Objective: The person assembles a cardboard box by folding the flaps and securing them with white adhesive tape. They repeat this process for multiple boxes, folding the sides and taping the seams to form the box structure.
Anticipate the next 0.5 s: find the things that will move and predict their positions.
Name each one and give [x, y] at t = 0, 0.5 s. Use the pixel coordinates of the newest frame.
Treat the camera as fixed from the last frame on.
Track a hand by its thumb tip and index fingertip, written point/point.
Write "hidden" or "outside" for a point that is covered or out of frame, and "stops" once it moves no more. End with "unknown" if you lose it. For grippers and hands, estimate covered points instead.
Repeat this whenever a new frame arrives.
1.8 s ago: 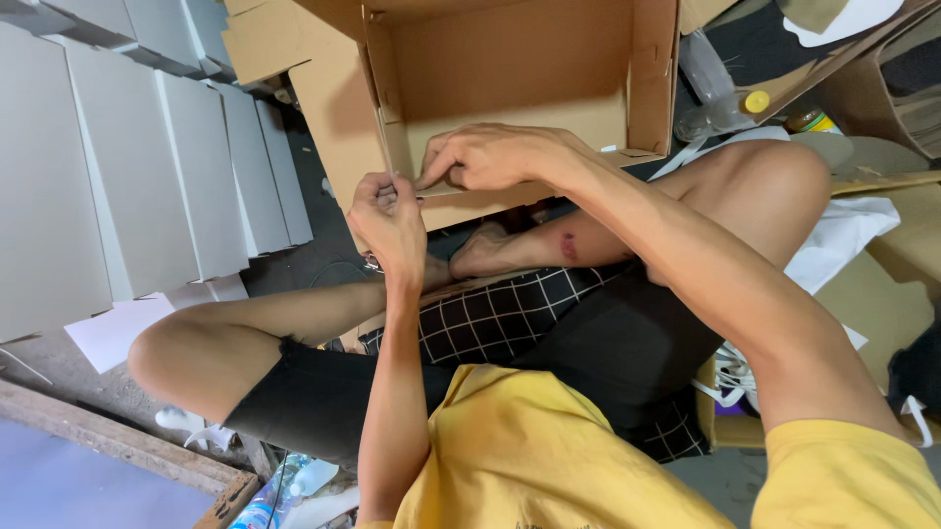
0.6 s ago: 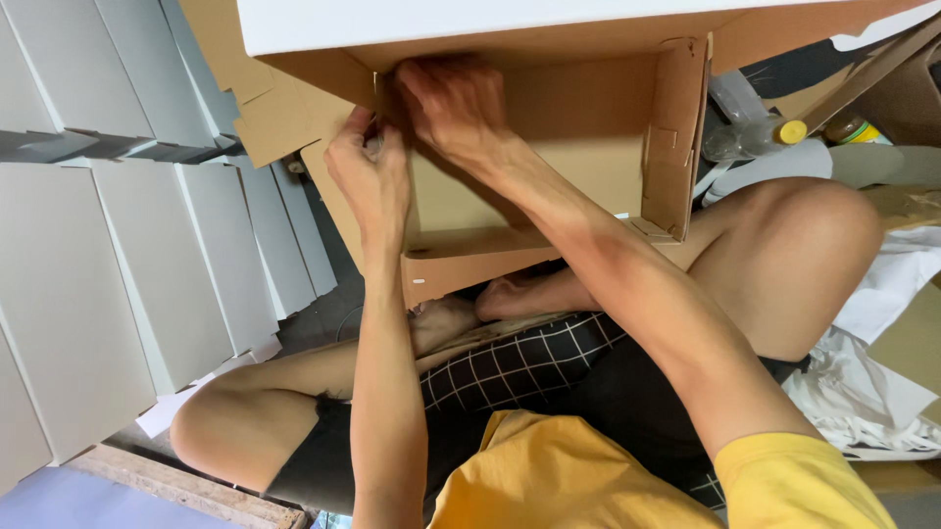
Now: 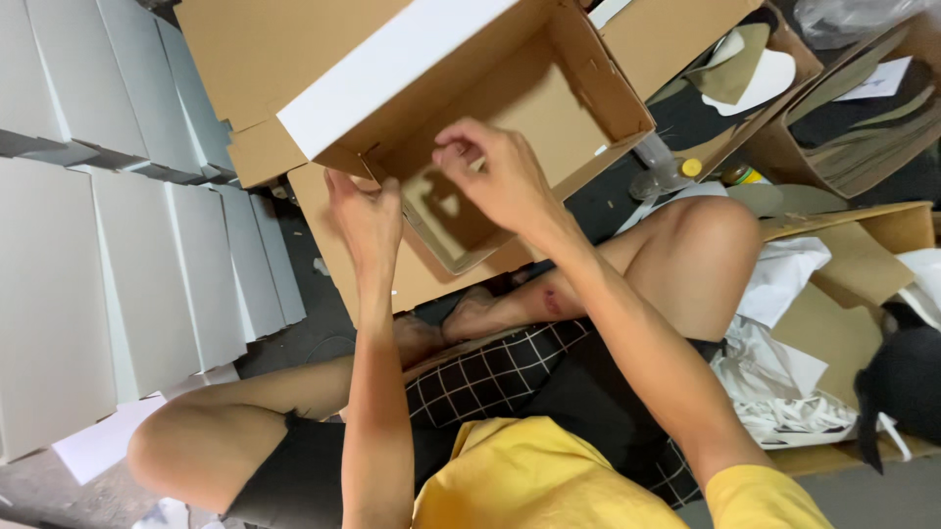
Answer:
white cardboard shoe box with brown interior: [470, 118] [452, 142]
left hand: [386, 200]/[343, 153] [380, 292]/[376, 274]
right hand: [442, 171]/[435, 157] [445, 256]/[431, 263]

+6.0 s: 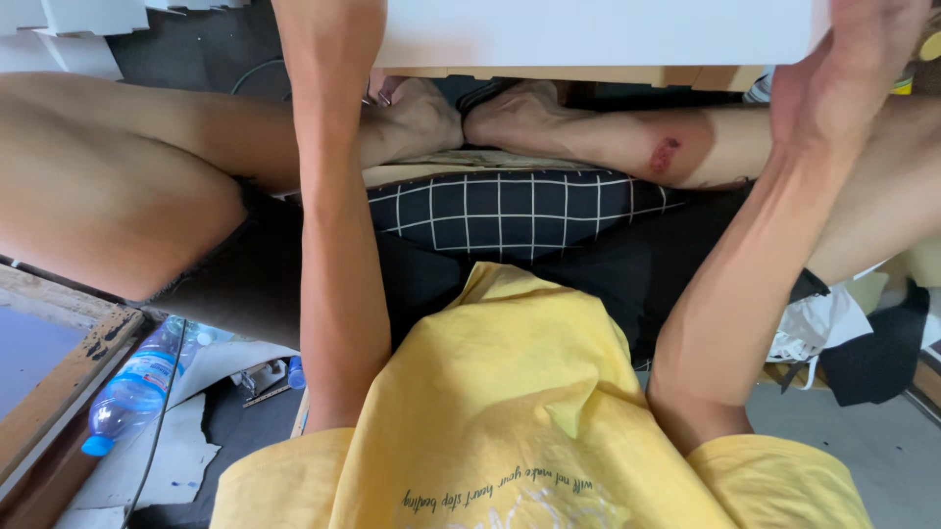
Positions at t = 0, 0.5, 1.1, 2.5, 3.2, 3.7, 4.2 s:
white cardboard shoe box with brown interior: hidden [606, 30] [570, 6] [472, 208] outside outside outside

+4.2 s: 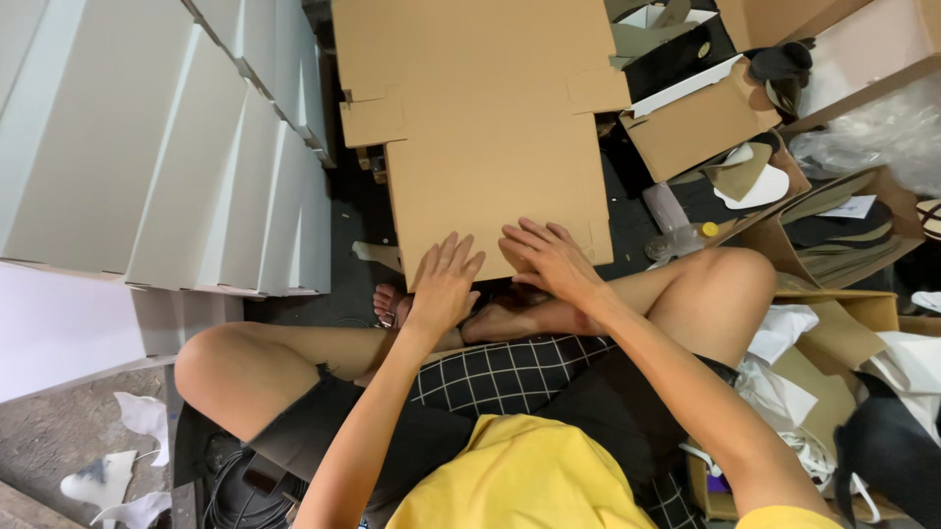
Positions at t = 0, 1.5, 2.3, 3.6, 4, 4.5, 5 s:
flat brown die-cut cardboard box blank: [485, 110] [488, 125] [493, 131] stops
left hand: [479, 303]/[484, 262] [471, 293]/[474, 260] [453, 255]/[468, 242] [531, 329]/[499, 297] [543, 357]/[516, 326] [522, 369]/[493, 346] [495, 381]/[455, 367]
right hand: [516, 287]/[501, 249] [508, 285]/[502, 253] [506, 243]/[513, 242] [562, 319]/[548, 311] [561, 359]/[564, 354] [541, 371]/[542, 367] [504, 385]/[511, 377]

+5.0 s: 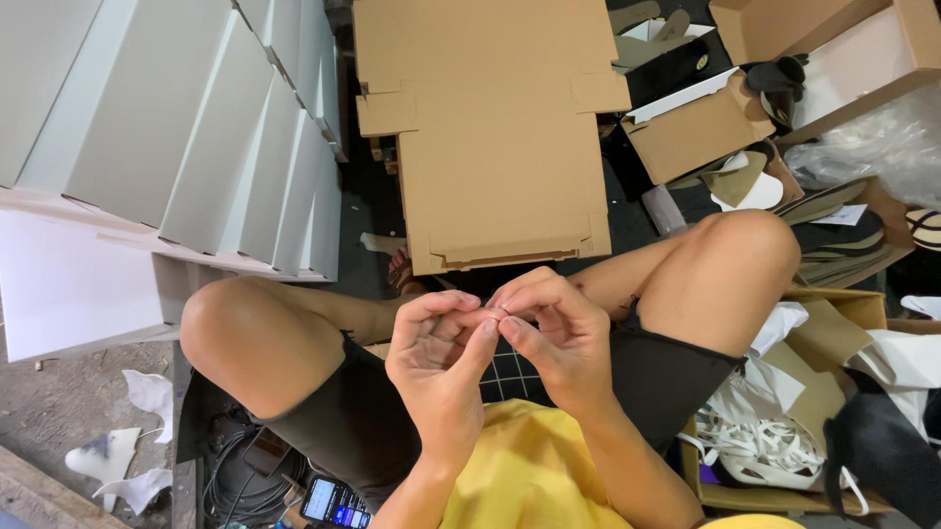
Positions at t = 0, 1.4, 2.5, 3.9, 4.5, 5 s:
flat brown die-cut cardboard box blank: [493, 110] [493, 110] [493, 110] [506, 127] [506, 120] [511, 113]
left hand: [495, 332]/[460, 316] [346, 379]/[379, 321] [484, 297]/[467, 281] [480, 266]/[484, 252] [481, 234]/[472, 222] [480, 225]/[456, 204]
right hand: [504, 330]/[510, 323] [689, 317]/[684, 300] [606, 318]/[600, 296] [519, 250]/[520, 251] [510, 225]/[509, 214] [517, 223]/[523, 215]

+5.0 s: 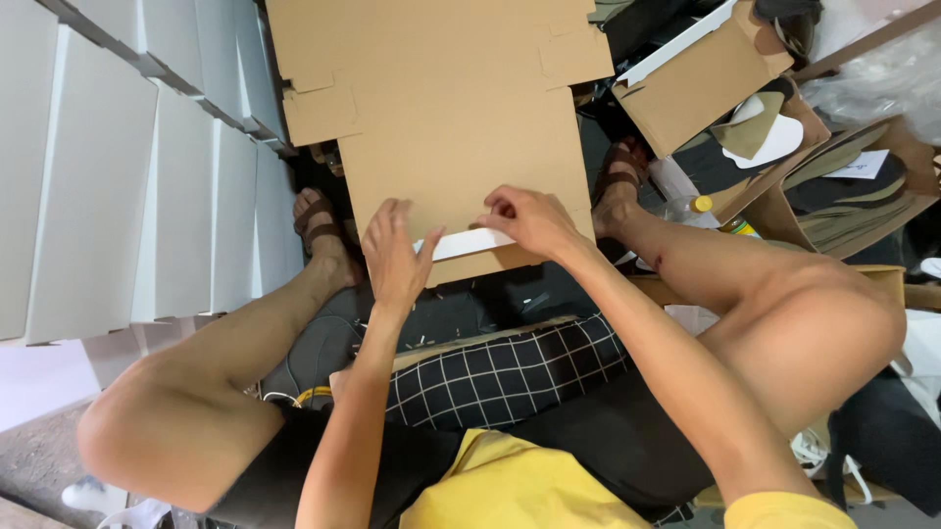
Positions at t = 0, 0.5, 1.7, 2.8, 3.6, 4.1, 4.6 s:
flat brown die-cut cardboard box blank: [453, 110] [453, 107] [456, 114] [458, 119] [464, 121] stops
left hand: [440, 235]/[410, 212] [403, 268]/[354, 248] [381, 263]/[358, 248] [374, 228]/[363, 208] [374, 254]/[376, 266] [444, 280]/[445, 274] [435, 269]/[436, 263]
right hand: [481, 229]/[489, 216] [547, 212]/[592, 184] [549, 234]/[540, 200] [569, 199]/[570, 155] [474, 276]/[481, 281] [454, 296]/[461, 291] [438, 268]/[436, 251]

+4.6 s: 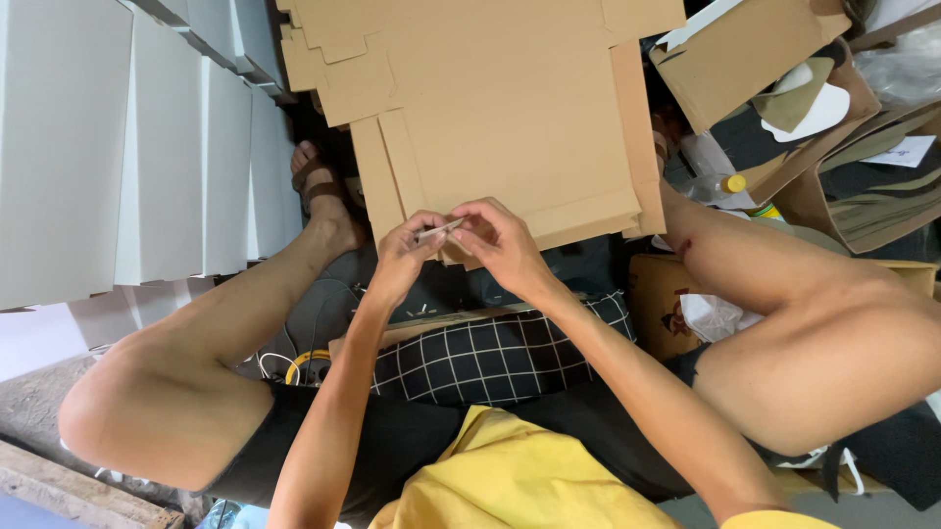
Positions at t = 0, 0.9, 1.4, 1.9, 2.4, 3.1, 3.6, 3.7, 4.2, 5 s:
flat brown die-cut cardboard box blank: [497, 81] [492, 86] [492, 86] [495, 90] [494, 93] [492, 99] [492, 97] [495, 98] [497, 106] [499, 107]
left hand: [448, 241]/[449, 235] [438, 234]/[443, 221] [446, 236]/[451, 228] [450, 237]/[457, 225] [450, 236]/[457, 226] [429, 224]/[437, 221] [453, 243]/[462, 238] [456, 243]/[462, 243] [460, 240]/[474, 225] [480, 258]/[469, 210]
right hand: [453, 241]/[452, 223] [466, 239]/[458, 228] [456, 231]/[460, 224] [462, 235]/[460, 235] [462, 227]/[463, 219] [429, 330]/[422, 332] [488, 254]/[492, 257] [486, 257]/[492, 262] [601, 237]/[570, 216] [641, 255]/[614, 221]

